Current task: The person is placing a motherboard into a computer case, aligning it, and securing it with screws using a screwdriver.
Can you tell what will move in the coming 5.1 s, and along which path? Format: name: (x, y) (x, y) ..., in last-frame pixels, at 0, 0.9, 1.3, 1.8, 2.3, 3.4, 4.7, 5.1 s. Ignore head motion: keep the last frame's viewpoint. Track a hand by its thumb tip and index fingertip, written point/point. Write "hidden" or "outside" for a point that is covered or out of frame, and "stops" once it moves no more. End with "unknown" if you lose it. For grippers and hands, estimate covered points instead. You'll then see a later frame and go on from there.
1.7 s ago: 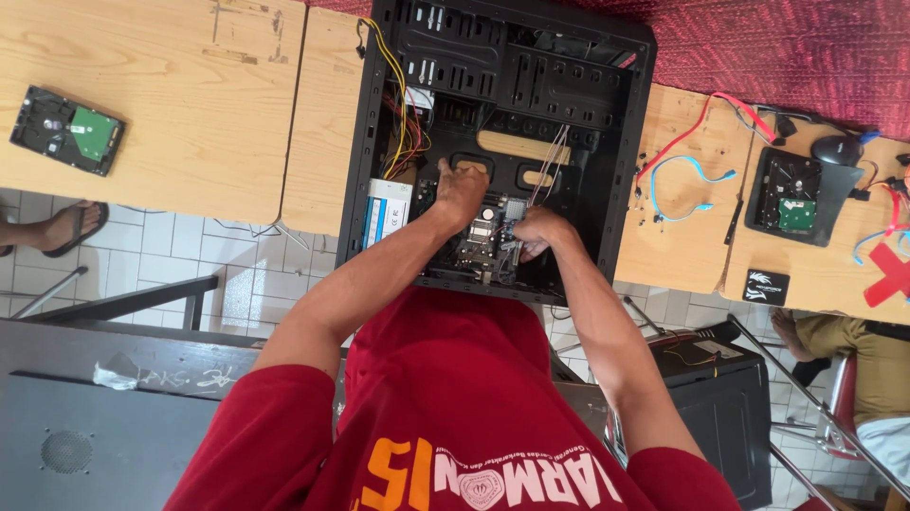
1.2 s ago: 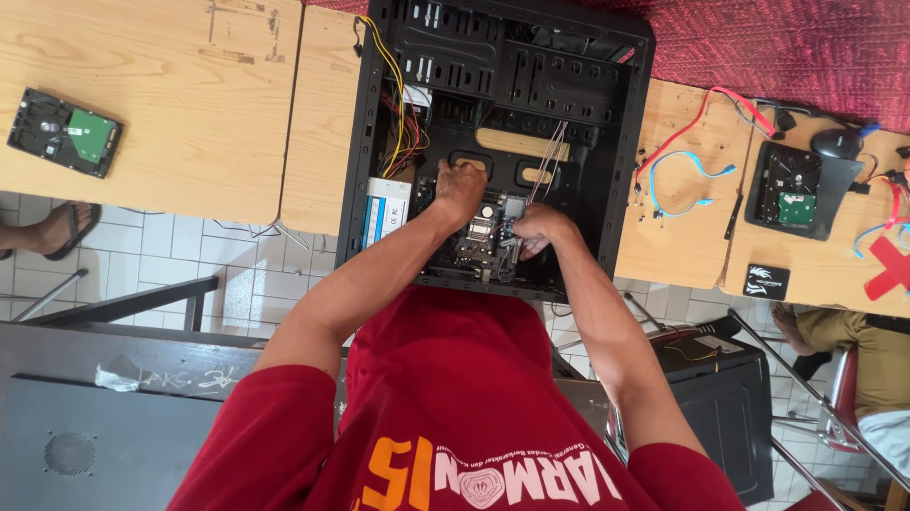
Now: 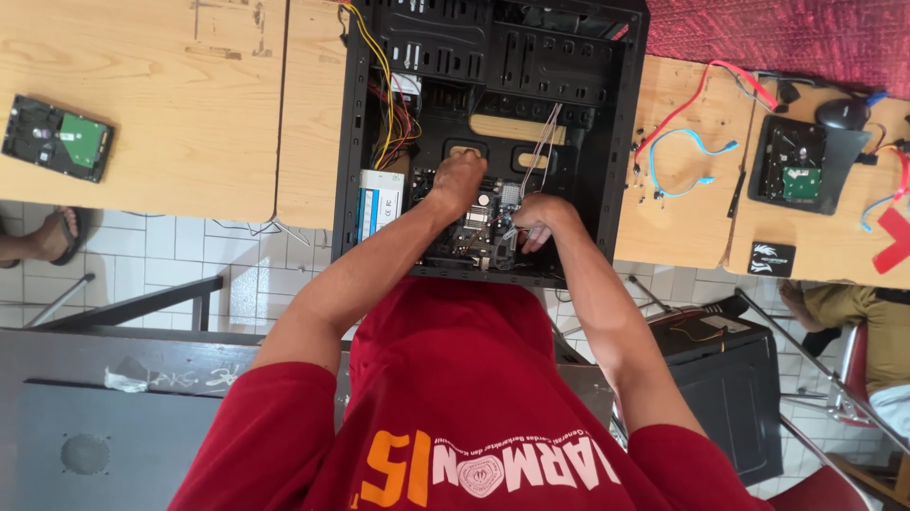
left hand: (465, 179)/(473, 175) (461, 193)/(454, 175) (481, 164)/(480, 162) (502, 191)/(517, 179) (494, 182)/(503, 159) (459, 82)/(476, 77) (454, 109)/(443, 60) (441, 165)/(416, 115)
right hand: (511, 224)/(525, 233) (508, 221)/(531, 221) (524, 189)/(530, 182) (508, 180)/(518, 151) (516, 161)/(524, 133) (520, 184)/(521, 176) (540, 167)/(536, 163) (538, 177)/(533, 171)

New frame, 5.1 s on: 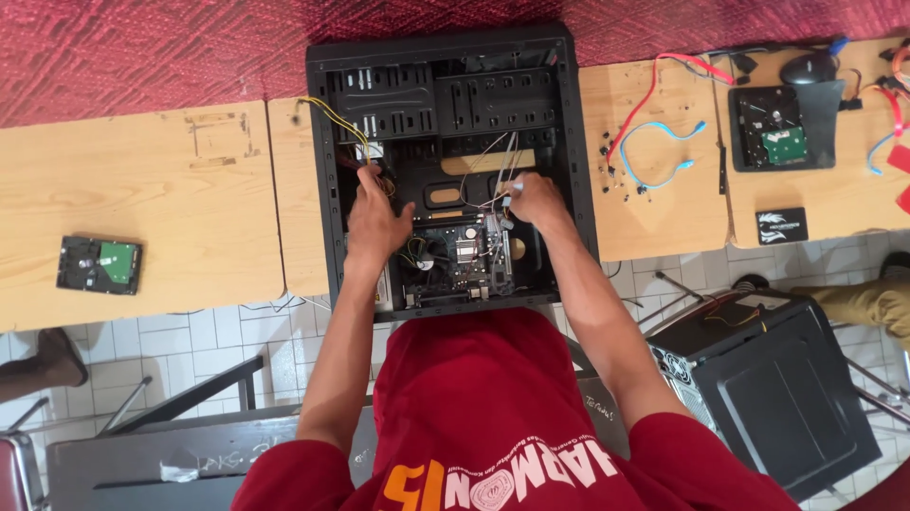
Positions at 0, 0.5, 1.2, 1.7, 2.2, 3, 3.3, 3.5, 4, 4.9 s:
hard drive with green circuit board: (772, 126) (772, 126) (772, 126) (772, 126) (772, 126) (772, 126) (772, 126) (771, 120) (762, 113) (763, 74)
thin grey wires with white connectors: (505, 166) (505, 167) (503, 167) (500, 169) (496, 148) stops
yellow, red and black power cable bundle: (373, 168) (374, 168) (393, 171) (392, 168) (368, 169) (375, 162) (379, 167) (382, 164) (382, 162) (373, 163)
left hand: (412, 210)/(379, 172) (401, 202)/(393, 178) (406, 222)/(408, 206) (405, 215)/(416, 200) (384, 186)/(383, 162) (393, 202)/(403, 187) (393, 204)/(407, 183) (396, 198)/(409, 181) (393, 196)/(408, 177) (405, 190)/(387, 160)
right hand: (512, 198)/(507, 194) (513, 210)/(511, 212) (514, 210)/(509, 211) (514, 208)/(511, 209) (521, 220)/(527, 214) (591, 125)/(599, 123) (733, 114)/(746, 100) (742, 136)/(774, 121) (735, 141)/(754, 140) (699, 110)/(762, 79)

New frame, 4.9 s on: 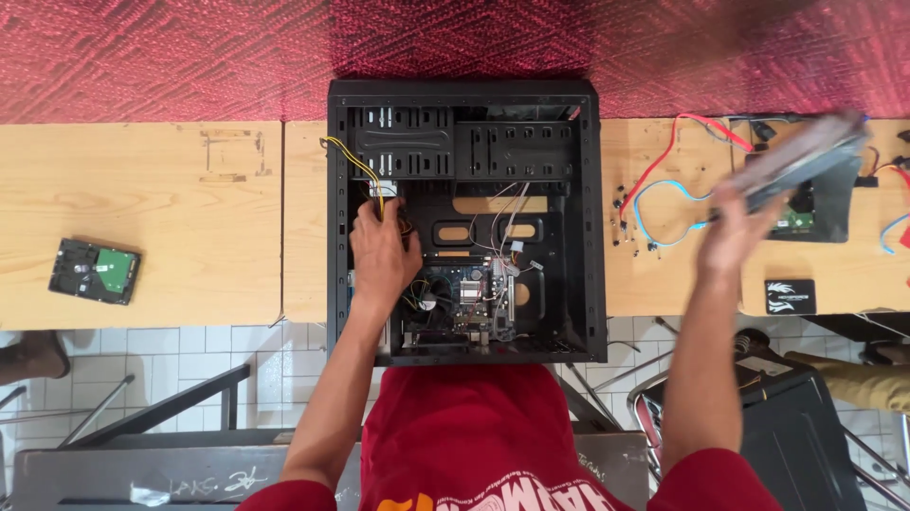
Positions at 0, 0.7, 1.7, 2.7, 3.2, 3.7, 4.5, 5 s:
hard drive with green circuit board: (789, 160) (457, 217) (453, 237) (430, 232) (440, 236) (460, 230) (473, 231) (477, 218)
yellow, red and black power cable bundle: (381, 203) (379, 224) stops
left hand: (411, 235)/(397, 203) (478, 218)/(482, 230) (446, 208)/(480, 223) (433, 205)/(475, 220) (437, 200)/(470, 217) (429, 199)/(438, 202) (492, 233)/(460, 228) (493, 228)/(469, 224)
right hand: (719, 186)/(786, 162) (458, 253)/(480, 190) (478, 232)/(472, 223) (466, 227)/(466, 204) (465, 234)/(457, 215) (472, 230)/(480, 244) (480, 245)/(490, 249) (482, 241)/(492, 244)

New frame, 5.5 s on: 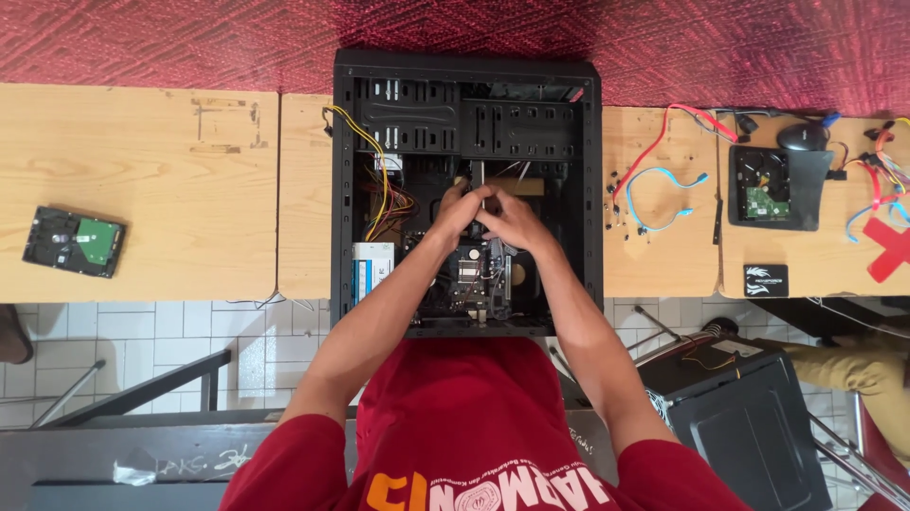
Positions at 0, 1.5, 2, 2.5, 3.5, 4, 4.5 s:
left hand: (481, 189)/(464, 184) (494, 180)/(467, 163) (497, 174)/(472, 161) (489, 174)/(467, 161) stops
right hand: (475, 212)/(477, 198) (467, 197)/(472, 189) (465, 187)/(474, 183) stops

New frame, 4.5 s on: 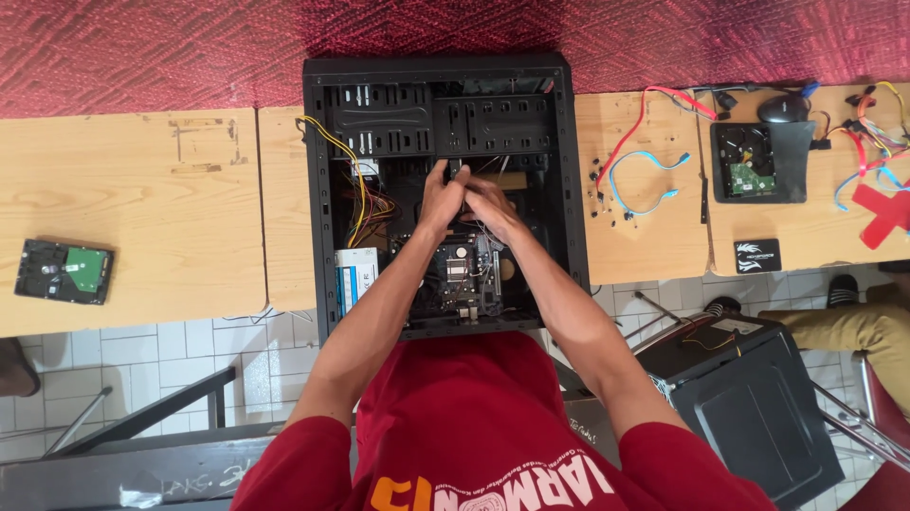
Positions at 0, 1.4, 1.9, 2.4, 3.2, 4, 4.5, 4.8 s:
left hand: (463, 170)/(448, 158) (459, 173)/(445, 165) (459, 174)/(443, 165) (430, 170)/(440, 184) (451, 169)/(457, 183) (462, 181)/(445, 182) (453, 176)/(442, 171) (452, 174)/(439, 172)
right hand: (445, 182)/(447, 179) (445, 189)/(448, 195) (444, 190)/(444, 190) (457, 220)/(454, 178) (456, 214)/(453, 201) (448, 214)/(449, 175) (452, 212)/(454, 167) (454, 213)/(455, 167)

